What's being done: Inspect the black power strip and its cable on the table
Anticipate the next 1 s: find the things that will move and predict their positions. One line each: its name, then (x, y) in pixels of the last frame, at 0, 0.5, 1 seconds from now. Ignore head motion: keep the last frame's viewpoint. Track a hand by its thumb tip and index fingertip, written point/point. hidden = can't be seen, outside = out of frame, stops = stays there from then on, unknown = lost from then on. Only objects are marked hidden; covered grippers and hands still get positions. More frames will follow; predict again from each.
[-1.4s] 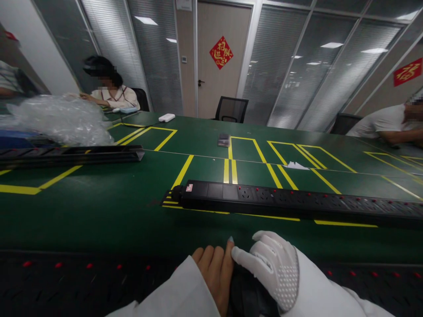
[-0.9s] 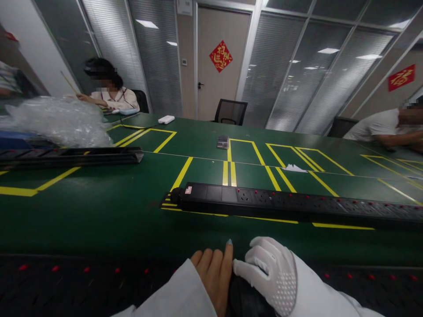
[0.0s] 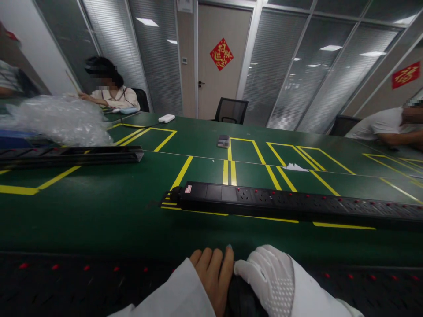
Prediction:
right hand: (248, 269)/(240, 269) (238, 267)/(238, 268) (243, 269)/(240, 270)

